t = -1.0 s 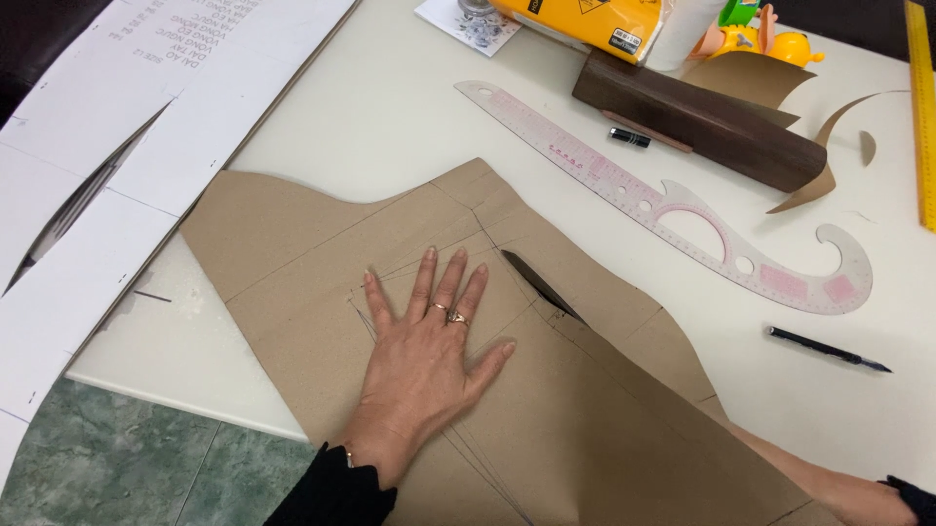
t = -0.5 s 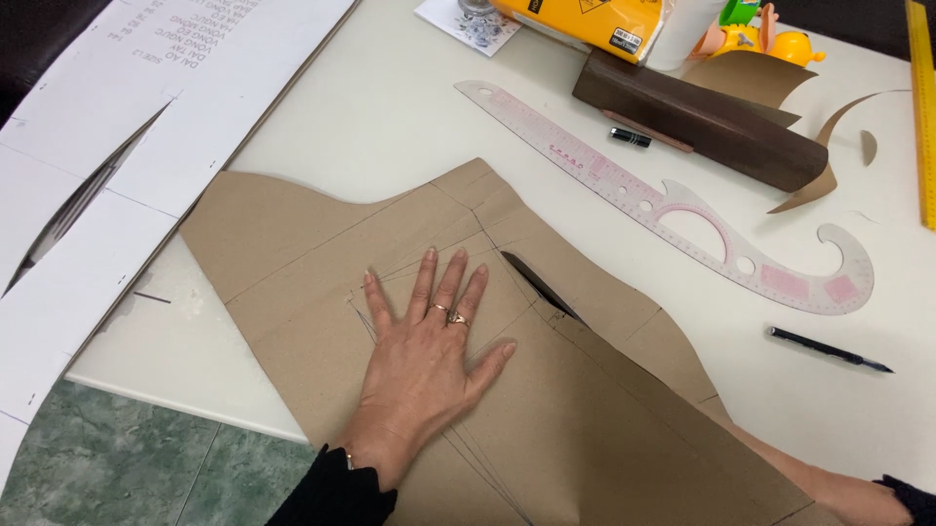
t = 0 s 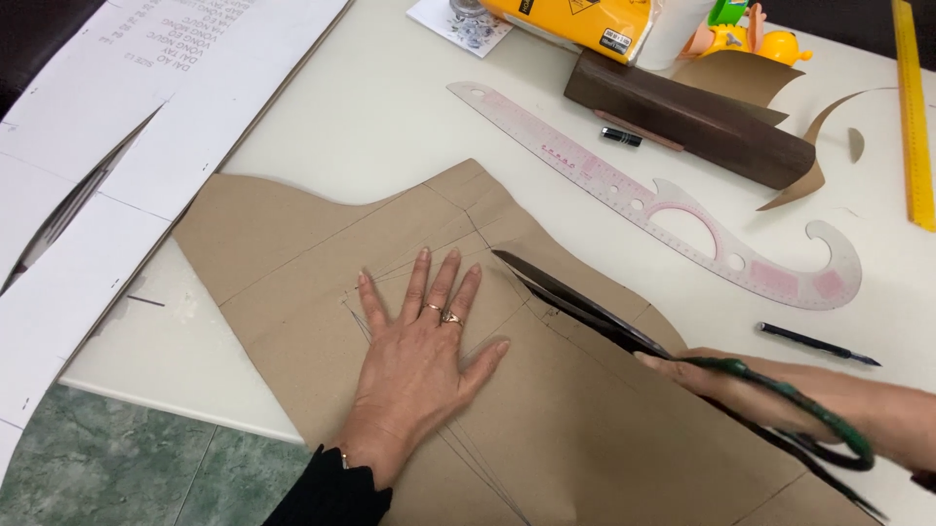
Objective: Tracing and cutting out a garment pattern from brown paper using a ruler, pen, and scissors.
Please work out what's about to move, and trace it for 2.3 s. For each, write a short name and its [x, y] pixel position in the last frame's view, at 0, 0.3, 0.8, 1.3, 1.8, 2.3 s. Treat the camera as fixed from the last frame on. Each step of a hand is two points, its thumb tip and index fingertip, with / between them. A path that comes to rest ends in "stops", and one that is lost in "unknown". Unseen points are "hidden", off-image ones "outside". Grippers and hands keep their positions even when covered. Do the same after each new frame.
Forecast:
large green-handled tailor's scissors: [665, 355] [735, 376] [715, 440] [686, 384] [661, 345] [678, 347]
left hand: [507, 341]/[476, 266] [512, 345]/[476, 266] [515, 344]/[478, 268] [516, 341]/[480, 267] [510, 486]/[510, 347] outside
right hand: [778, 340]/[849, 391] [734, 386]/[781, 436] [724, 464]/[725, 486] [675, 407]/[710, 429] [652, 352]/[674, 400] [667, 353]/[683, 400]

